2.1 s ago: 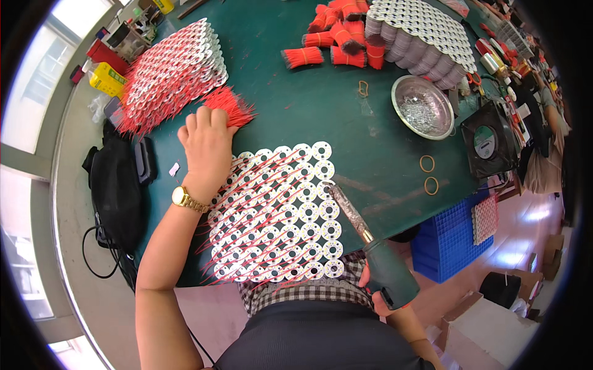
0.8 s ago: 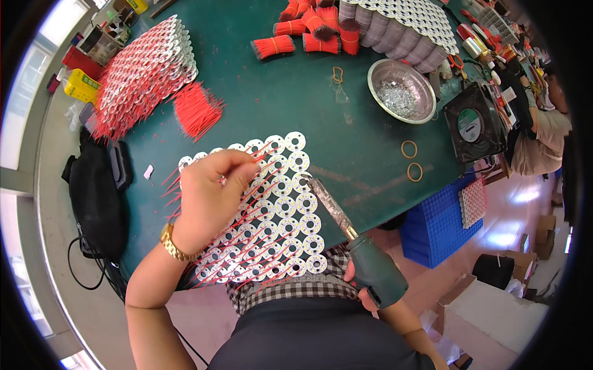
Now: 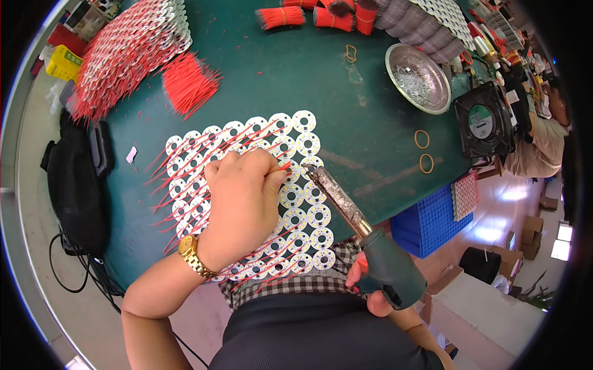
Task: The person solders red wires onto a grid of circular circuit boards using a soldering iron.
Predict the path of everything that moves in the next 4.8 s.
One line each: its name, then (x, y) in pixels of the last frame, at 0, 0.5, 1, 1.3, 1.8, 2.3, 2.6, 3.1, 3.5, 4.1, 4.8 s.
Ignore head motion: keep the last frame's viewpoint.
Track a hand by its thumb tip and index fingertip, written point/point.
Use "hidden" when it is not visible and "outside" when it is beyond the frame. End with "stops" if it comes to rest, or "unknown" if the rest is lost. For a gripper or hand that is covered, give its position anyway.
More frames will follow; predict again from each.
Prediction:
green soldering gun: (375, 244) (372, 242) (372, 243) (391, 241) (372, 258) (370, 255) (368, 254) (380, 248) (376, 252) (365, 260) (386, 259)
small bunch of red wires: (283, 167) (286, 166) (285, 166) (285, 167) (281, 186) (282, 184) (280, 185) (260, 165) (283, 196) (290, 195) (289, 196)
right hand: (360, 309)/(354, 257) (367, 299)/(355, 261) (355, 300)/(352, 273) (381, 303)/(364, 253) (374, 307)/(357, 267) (360, 302)/(355, 281) (365, 306)/(352, 282) (380, 304)/(358, 257) (375, 309)/(360, 260) (367, 310)/(356, 270) (379, 309)/(361, 263)

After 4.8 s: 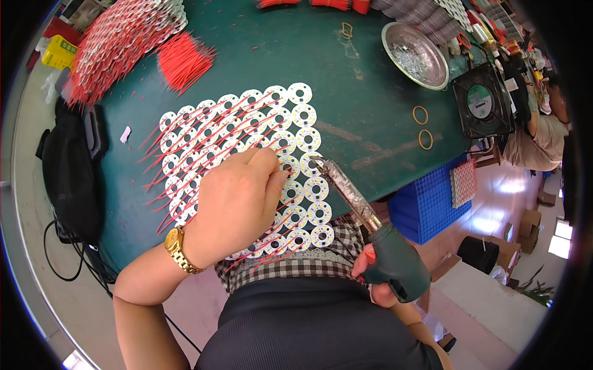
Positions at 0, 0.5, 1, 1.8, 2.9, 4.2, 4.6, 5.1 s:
green soldering gun: (385, 238) (375, 251) (368, 255) (381, 252) (404, 142) (384, 154) (394, 158) (388, 160)
small bunch of red wires: (284, 170) (282, 187) (284, 187) (283, 188) hidden hidden hidden hidden
left hand: (281, 176)/(269, 178) (277, 190)/(269, 196) (276, 190)/(267, 196) (276, 190)/(267, 196) (285, 90)/(274, 92) (286, 92)/(275, 96) (292, 97)/(279, 102) (294, 104)/(282, 105)
right hand: (380, 291)/(360, 243) (368, 295)/(361, 267) (361, 296)/(359, 270) (367, 294)/(361, 267) (419, 206)/(379, 165) (381, 215)/(365, 188) (409, 221)/(376, 181) (397, 226)/(369, 194)

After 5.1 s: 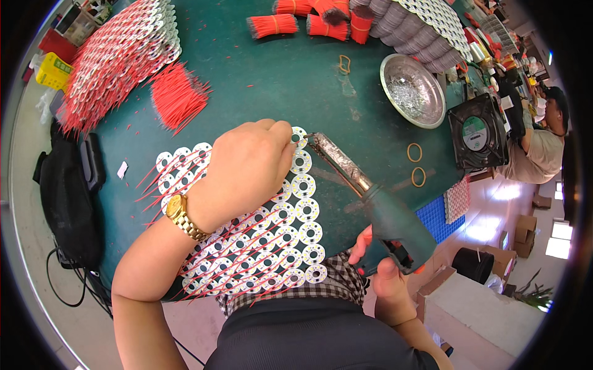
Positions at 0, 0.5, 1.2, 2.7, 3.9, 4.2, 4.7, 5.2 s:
green soldering gun: (380, 203) (379, 204) (388, 208) (375, 213) (358, 227) (359, 229) (380, 230) (375, 234)
small bunch of red wires: hidden hidden (185, 103) (281, 156) (284, 153) (283, 153) (286, 152) (296, 164)
left hand: (289, 145)/(277, 146) (290, 145)/(279, 145) (187, 107)/(170, 107) (267, 154)/(260, 158) (275, 159)/(267, 162) (275, 160)/(268, 162) (277, 157)/(271, 161) (288, 167)/(284, 169)
right hand: (385, 269)/(361, 232) (375, 264)/(361, 240) (395, 266)/(363, 221) (374, 270)/(353, 223) (357, 280)/(346, 253) (349, 281)/(347, 251) (379, 290)/(355, 238) (376, 291)/(355, 251)

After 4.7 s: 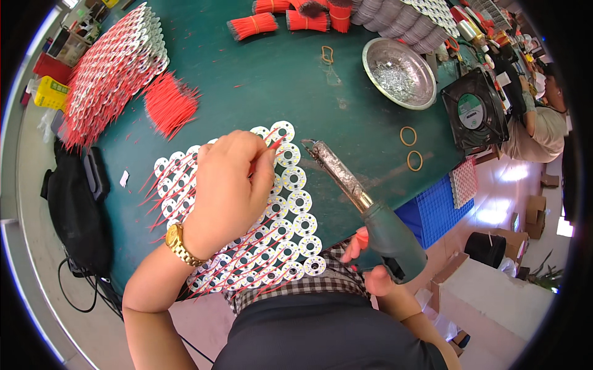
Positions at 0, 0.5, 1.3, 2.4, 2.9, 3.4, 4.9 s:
green soldering gun: (378, 218) (374, 222) (384, 220) (378, 237) (369, 236) (365, 235) (377, 243)
small bunch of red wires: (274, 146) (287, 157) (288, 157) (277, 173) (279, 169) (281, 168) (293, 182)
left hand: (266, 152)/(260, 157) (280, 161)/(275, 164) (279, 161)/(274, 163) (268, 176)/(263, 179) (274, 173)/(266, 178) (275, 172)/(267, 176) (284, 185)/(277, 189)
right hand: (380, 280)/(355, 228) (377, 281)/(355, 241) (373, 272)/(367, 231) (371, 288)/(361, 249) (364, 289)/(354, 253) (362, 287)/(355, 251) (369, 293)/(364, 261)

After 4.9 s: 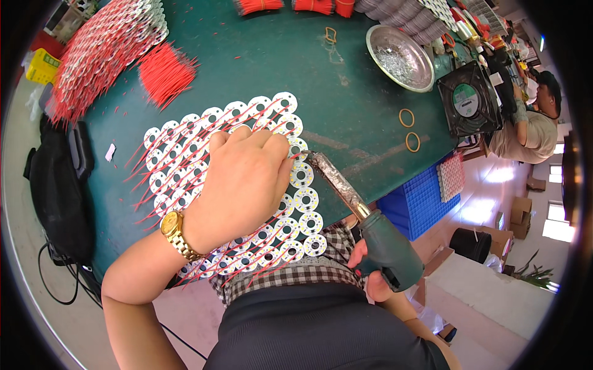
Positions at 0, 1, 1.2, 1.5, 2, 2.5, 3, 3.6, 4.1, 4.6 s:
green soldering gun: (374, 226) (365, 231) (371, 239) (360, 240) (362, 240) (383, 242) (384, 249) (376, 247) (373, 246) (363, 246)
small bunch of red wires: (293, 157) (281, 162) (276, 160) (279, 172) (282, 167) (283, 167) (294, 178) stops
left hand: (282, 160)/(275, 163) (271, 162)/(264, 165) (269, 165)/(262, 171) (275, 173)/(264, 178) (277, 171)/(267, 176) (279, 172)/(269, 178) (289, 181)/(277, 188) (284, 180)/(278, 178) (283, 179)/(277, 183) (285, 180)/(280, 183)
right hand: (369, 277)/(361, 245) (344, 277)/(353, 240) (355, 277)/(354, 261) (351, 291)/(346, 257) (361, 282)/(351, 271) (367, 290)/(358, 257) (385, 282)/(364, 262) (365, 290)/(359, 273) (357, 289)/(358, 268) (352, 300)/(354, 265)

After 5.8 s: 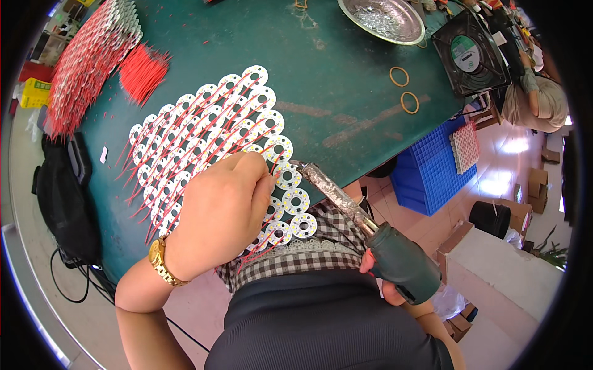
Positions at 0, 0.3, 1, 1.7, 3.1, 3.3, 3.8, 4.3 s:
green soldering gun: (385, 240) (376, 239) (385, 241) (376, 238) (378, 242) (377, 241) (391, 251) (386, 226)
small bunch of red wires: (275, 176) (276, 176) (277, 176) (275, 174) (288, 180) (288, 181) hidden hidden
left hand: (270, 179)/(257, 183) (272, 180)/(254, 186) (271, 177)/(257, 183) (270, 177)/(258, 182) (282, 185)/(267, 188) (280, 185)/(268, 188) (282, 184)/(272, 187) (174, 90)/(167, 96)
right hand: (375, 268)/(372, 261) (367, 281)/(368, 264) (364, 287)/(368, 255) (370, 280)/(368, 262) (373, 290)/(369, 262) (366, 291)/(365, 256) (375, 282)/(375, 270) (373, 289)/(366, 238)

